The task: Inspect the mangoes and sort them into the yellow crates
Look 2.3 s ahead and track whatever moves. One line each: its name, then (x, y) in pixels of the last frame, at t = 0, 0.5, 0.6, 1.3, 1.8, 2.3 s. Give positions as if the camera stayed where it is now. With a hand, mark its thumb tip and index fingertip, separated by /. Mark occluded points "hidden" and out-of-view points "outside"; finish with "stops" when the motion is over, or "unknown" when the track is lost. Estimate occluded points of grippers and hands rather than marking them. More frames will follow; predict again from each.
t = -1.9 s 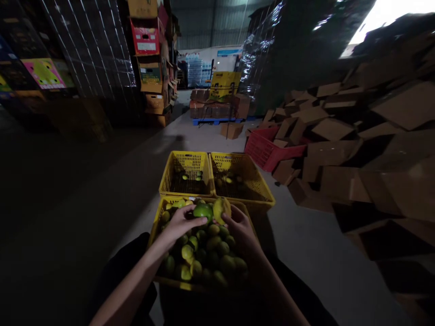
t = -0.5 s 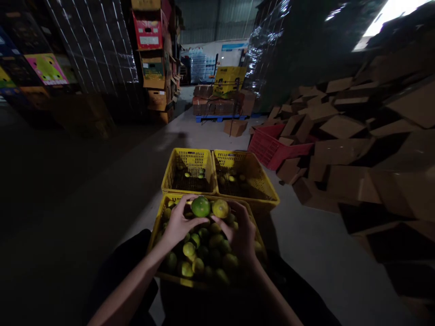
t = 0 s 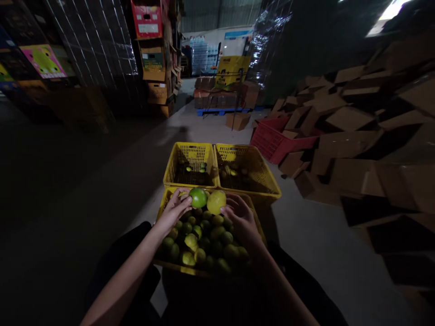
dark green mango: (197, 197) (197, 201) (198, 200) (196, 203) (198, 211) (196, 207)
yellow mango: (216, 202) (213, 205) (214, 205) (214, 209) (216, 215) (214, 211)
left hand: (194, 198)/(192, 193) (198, 203)/(196, 199) (195, 199)/(195, 199) (200, 203)/(199, 201) stops
right hand: (219, 208)/(222, 197) (214, 206)/(210, 202) (216, 205)/(211, 202) (219, 203)/(212, 205) (212, 207)/(208, 208) (214, 200)/(210, 207)

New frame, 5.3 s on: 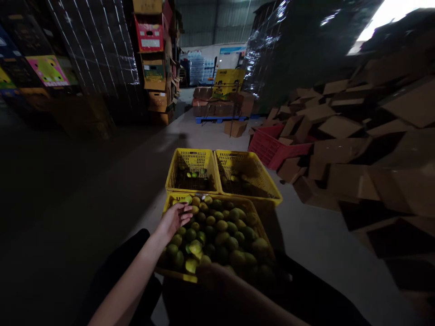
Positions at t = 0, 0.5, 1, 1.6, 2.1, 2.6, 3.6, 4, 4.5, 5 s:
large light green mango: hidden hidden hidden hidden (177, 259) (175, 260) (199, 205) (208, 210) (211, 214) (203, 209)
small green mango: hidden hidden hidden hidden hidden (226, 234) (223, 221) (227, 210) (232, 216) (222, 214)
left hand: (184, 206)/(187, 203) (188, 207)/(191, 206) (185, 233)/(187, 226) (171, 256)/(178, 250) (199, 237)/(202, 230) (170, 261)/(182, 258) (202, 214)/(198, 196) (218, 225)/(207, 196) (217, 224)/(211, 200) (211, 222)/(200, 197)

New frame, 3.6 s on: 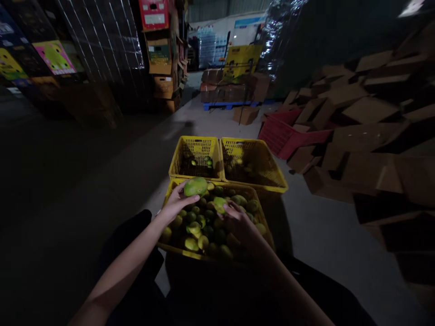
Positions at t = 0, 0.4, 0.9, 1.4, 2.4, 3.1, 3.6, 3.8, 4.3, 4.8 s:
large light green mango: (196, 187) (204, 192) (206, 195) (199, 190) (202, 186) (195, 196) (201, 205) (201, 205) (212, 202) (217, 196)
small green mango: (220, 205) (223, 194) (229, 199) (218, 197) (217, 193) (216, 195) (206, 190) (202, 188) (194, 184) (200, 191)
left hand: (199, 197)/(197, 181) (214, 207)/(206, 181) (213, 206)/(209, 183) (208, 205)/(198, 182) (194, 192)/(196, 182) (190, 188)/(200, 189) (200, 195)/(207, 191) (200, 194)/(206, 190) (198, 185)/(195, 183) (206, 200)/(205, 185)
right hand: (223, 204)/(223, 202) (226, 201)/(229, 191) (222, 207)/(232, 194) (213, 209)/(223, 195) (226, 193)/(223, 189) (221, 195)/(217, 192) (213, 205)/(207, 196) (205, 216)/(204, 198) (204, 208)/(212, 194) (212, 202)/(221, 188)

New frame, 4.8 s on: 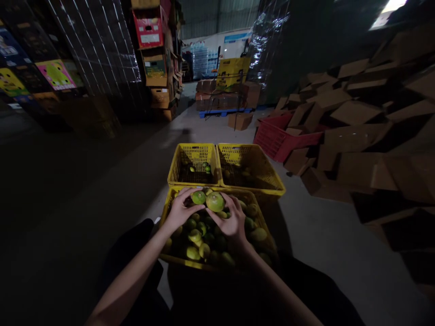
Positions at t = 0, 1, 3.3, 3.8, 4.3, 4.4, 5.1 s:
left hand: (205, 206)/(202, 191) (192, 196)/(194, 190) unknown
right hand: (211, 208)/(218, 193) (222, 202)/(221, 195) unknown

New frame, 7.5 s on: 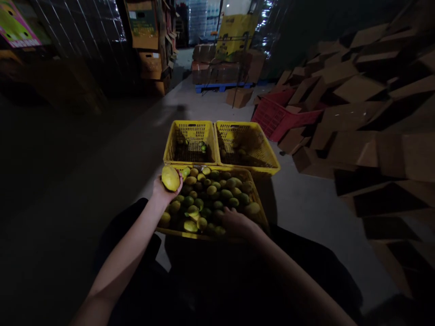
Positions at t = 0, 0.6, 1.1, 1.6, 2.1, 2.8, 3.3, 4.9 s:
large yellow mango: (171, 178) (170, 182) (168, 182) (170, 181) (180, 180) (179, 180) (192, 177) (188, 181)
small yellow-green mango: hidden hidden hidden hidden hidden (226, 182) (208, 179) (205, 184)
left hand: (165, 173)/(176, 166) (165, 176)/(173, 171) (163, 176)/(171, 171) (164, 175)/(172, 170) (174, 173)/(183, 169) (173, 173)/(183, 169) (186, 168)/(192, 165) (184, 166)/(189, 169)
right hand: (225, 232)/(215, 218) (226, 221)/(221, 218) (216, 218)/(219, 209) (215, 219)/(218, 207) (231, 204)/(232, 200) (226, 182)/(228, 180) (206, 185)/(206, 178) (201, 193)/(205, 178)

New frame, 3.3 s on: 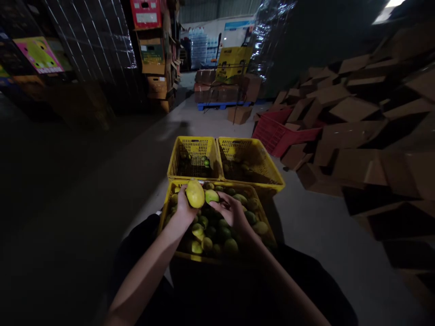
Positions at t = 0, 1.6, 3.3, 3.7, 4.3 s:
large yellow mango: (195, 194) (192, 198) (203, 202) (213, 198) (222, 193)
small yellow-green mango: (211, 197) (209, 201) hidden hidden (206, 186)
left hand: (189, 184)/(195, 181) (188, 182)/(193, 186) (199, 188)/(204, 192) (207, 192)/(204, 191) (207, 189)/(206, 180)
right hand: (209, 202)/(210, 195) (204, 211)/(209, 195) (200, 211)/(205, 196) (204, 207)/(210, 194) (214, 202)/(225, 186)

